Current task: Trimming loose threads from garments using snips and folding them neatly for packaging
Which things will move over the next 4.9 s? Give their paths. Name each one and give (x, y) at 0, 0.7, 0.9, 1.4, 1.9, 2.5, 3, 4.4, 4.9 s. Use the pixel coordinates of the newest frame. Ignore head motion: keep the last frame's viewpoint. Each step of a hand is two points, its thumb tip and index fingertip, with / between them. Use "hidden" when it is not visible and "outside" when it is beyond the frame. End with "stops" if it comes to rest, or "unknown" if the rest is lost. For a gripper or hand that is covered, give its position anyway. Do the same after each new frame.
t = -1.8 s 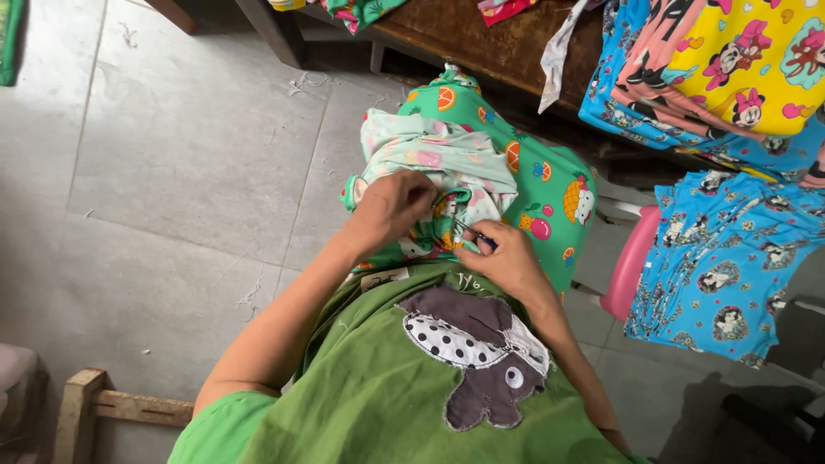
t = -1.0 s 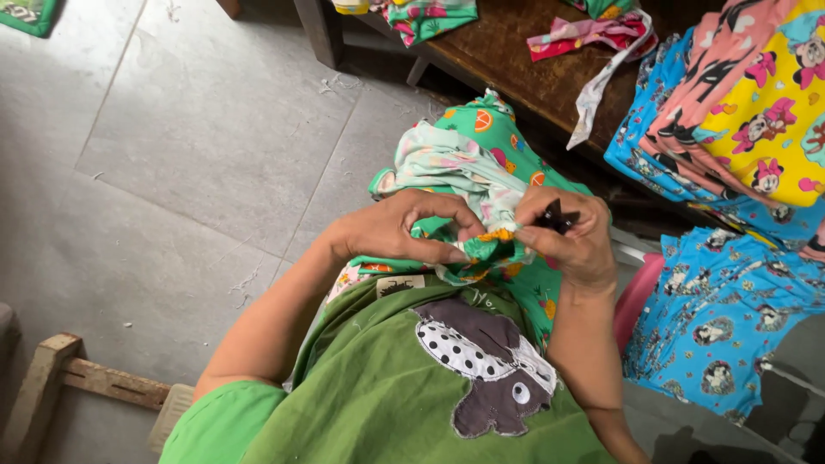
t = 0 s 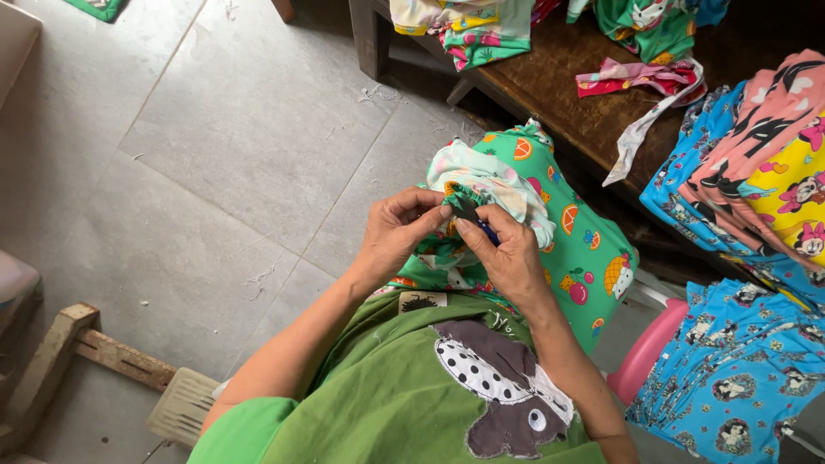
green fruit-print pants: (480, 200) (462, 197) (460, 202) (472, 206) (460, 206) (479, 209) (253, 28) (460, 271) (375, 225)
dark thread snips: (477, 219) (490, 216) (498, 220) (526, 250) (550, 209) hidden hidden hidden hidden
left hand: (449, 213)/(449, 203) (431, 228)/(441, 219) (424, 209)/(430, 218) (413, 208)/(415, 220) (423, 181)/(427, 200) (490, 177)/(493, 161) (381, 147)/(382, 148) (527, 444)/(555, 418) (312, 129)/(319, 133)
right hand: (464, 220)/(466, 228) (455, 236)/(454, 181) (476, 224)/(478, 206) (516, 232)/(520, 228) (540, 197)/(545, 178) (518, 222)/(514, 202) (582, 225)/(581, 212) (395, 233)/(383, 206) (364, 302)/(359, 276)

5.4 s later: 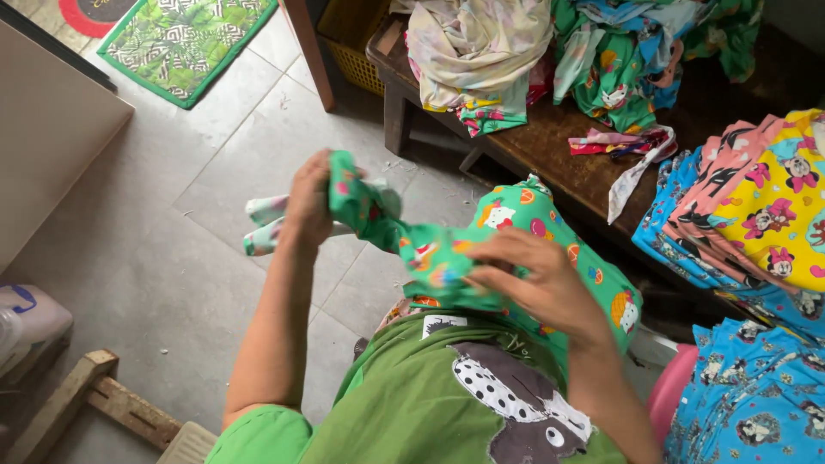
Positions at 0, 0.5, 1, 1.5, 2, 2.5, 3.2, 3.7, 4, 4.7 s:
green fruit-print pants: (380, 229) (461, 217) (489, 188) (507, 262) (542, 275) (412, 184) (393, 228) (415, 242) (444, 131) (576, 76)
left hand: (336, 154)/(342, 160) (507, 272)/(507, 281) (486, 254)/(492, 244) (547, 323)/(553, 316) (578, 432)/(554, 426) (331, 129)/(342, 119) (446, 182)/(438, 171) (352, 109)/(362, 113) (351, 14)/(303, 28) outside
right hand: (474, 272)/(461, 253) (452, 245)/(442, 229) (486, 254)/(468, 236) (544, 330)/(524, 303) (557, 330)/(544, 277) (494, 209)/(475, 192) (464, 201)/(469, 193) (527, 248)/(564, 231) (578, 123)/(589, 116) outside

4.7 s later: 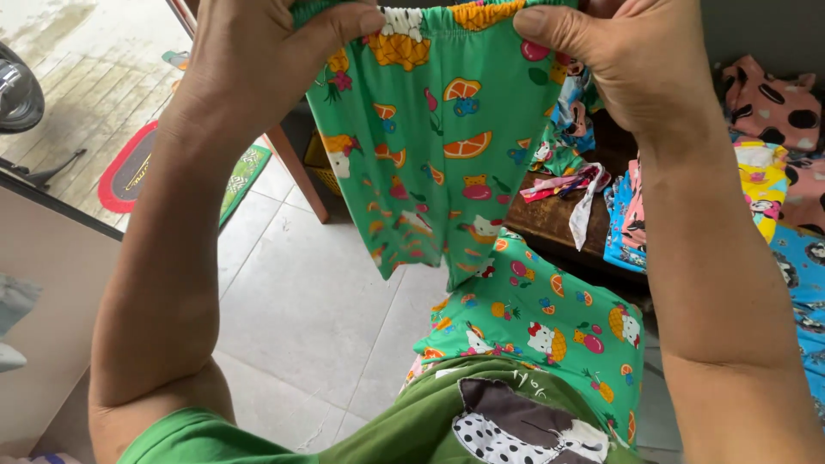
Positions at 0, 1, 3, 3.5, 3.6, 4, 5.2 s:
green fruit-print pants: (432, 129) (475, 146) (563, 125) (635, 146) (646, 160) (652, 240) (529, 303)
left hand: (374, 11)/(334, 25) (501, 2)/(455, 26) unknown
right hand: (517, 18)/outside outside (694, 193)/(704, 150) outside outside outside (656, 355)/(657, 361)

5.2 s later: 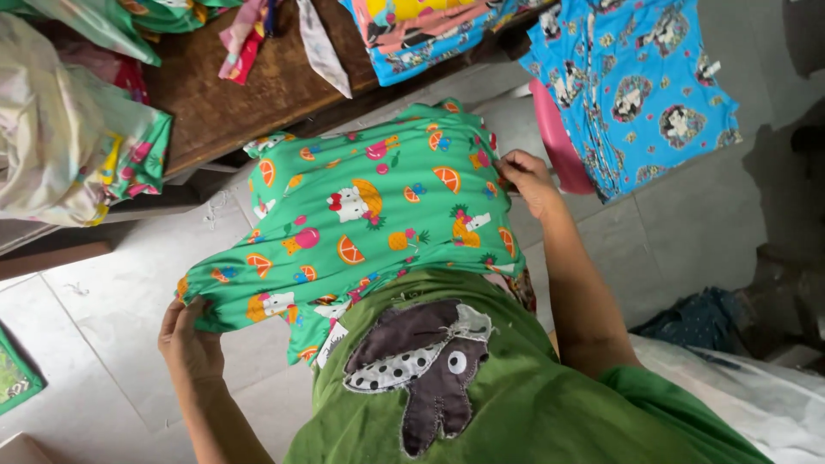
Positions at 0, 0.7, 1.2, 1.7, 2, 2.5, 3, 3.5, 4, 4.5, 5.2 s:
green fruit-print pants: (348, 232) (355, 230) (348, 233) (338, 233) (346, 234) (338, 237) (343, 236) (313, 205) (327, 240) (322, 245) (319, 244)
left hand: (200, 301)/(189, 304) (189, 308)/(180, 314) (151, 317)/(143, 310) (161, 323)/(152, 323) (162, 320)/(152, 325) (175, 319)/(165, 317) (161, 321)/(159, 317) (32, 308)/(21, 287) (175, 303)/(164, 288) (158, 304)/(147, 288) (161, 313)/(139, 294)
right hand: (497, 162)/(501, 168) (526, 148)/(529, 132) (544, 134)/(550, 110) (518, 156)/(523, 141) (534, 136)/(543, 119) (496, 181)/(496, 175) (531, 161)/(535, 149) (585, 138)/(605, 106) (456, 235)/(450, 221) (382, 275)/(382, 277) (304, 190)/(305, 185)

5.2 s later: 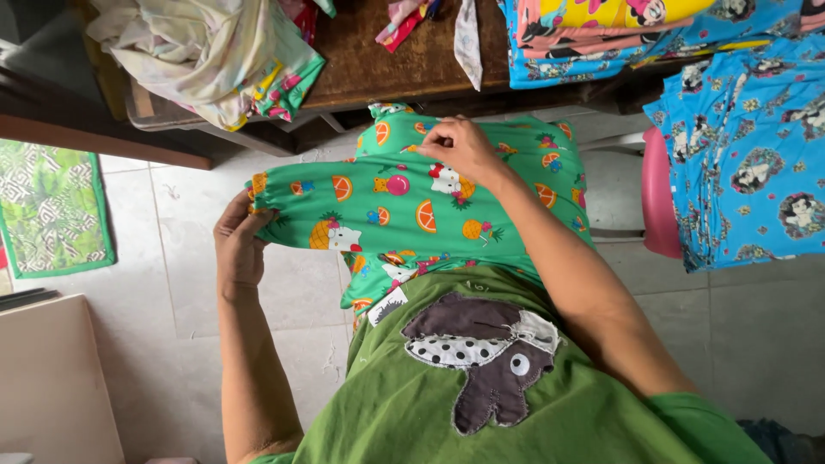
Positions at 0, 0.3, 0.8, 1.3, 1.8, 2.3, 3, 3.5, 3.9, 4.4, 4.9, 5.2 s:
green fruit-print pants: (412, 204) (403, 193) (429, 183) (527, 191) (535, 193) (578, 202) (476, 202) (470, 206) (478, 150) stops
green fruit-print shirt: (445, 258) (445, 258) (445, 258) (445, 258) (445, 258) (445, 258) (445, 258) (445, 258) (462, 244) (461, 245) (464, 198) (467, 207)
left hand: (269, 211)/(259, 188) (272, 217)/(261, 195) (362, 188)/(349, 145) (443, 178)/(443, 166) (485, 186)/(462, 189) (592, 180)/(594, 147) (418, 180)/(403, 185) (395, 176)/(383, 158) (412, 296)/(399, 262) (358, 297)/(370, 278) (355, 195)/(361, 207) (348, 205)/(351, 212)
right hand: (422, 150)/(424, 146) (416, 127)/(420, 129) (486, 145)/(470, 154) (597, 183)/(601, 164) (606, 199)/(634, 187) (490, 260)/(480, 242) (614, 158)/(581, 171) (547, 185)/(570, 167) (547, 288)/(553, 268) (593, 288)/(582, 275) (589, 196)/(594, 197) (606, 201)/(610, 205)

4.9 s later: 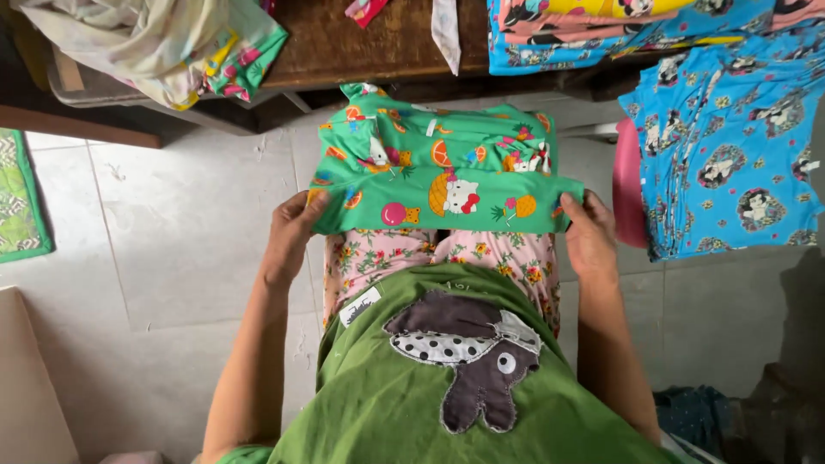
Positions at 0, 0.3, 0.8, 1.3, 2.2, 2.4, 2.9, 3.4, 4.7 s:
green fruit-print shirt: (438, 187) (442, 191) (435, 206) (441, 211) (428, 212) (429, 207) (427, 215) (384, 243) (401, 167)
left hand: (322, 190)/(329, 202) (315, 201)/(318, 208) (327, 224)/(313, 206) (416, 226)/(411, 207) (331, 112)/(338, 134) (325, 100)/(320, 100) (319, 204)/(336, 184) (470, 228)/(454, 177) (379, 189)/(405, 166)
right hand: (565, 194)/(570, 194) (581, 199)/(585, 203) (559, 219)/(575, 211) (513, 254)/(521, 248) (523, 114)/(541, 118) (557, 120)/(569, 113) (580, 195)/(573, 200) (531, 204)/(542, 196) (451, 182)/(462, 128)

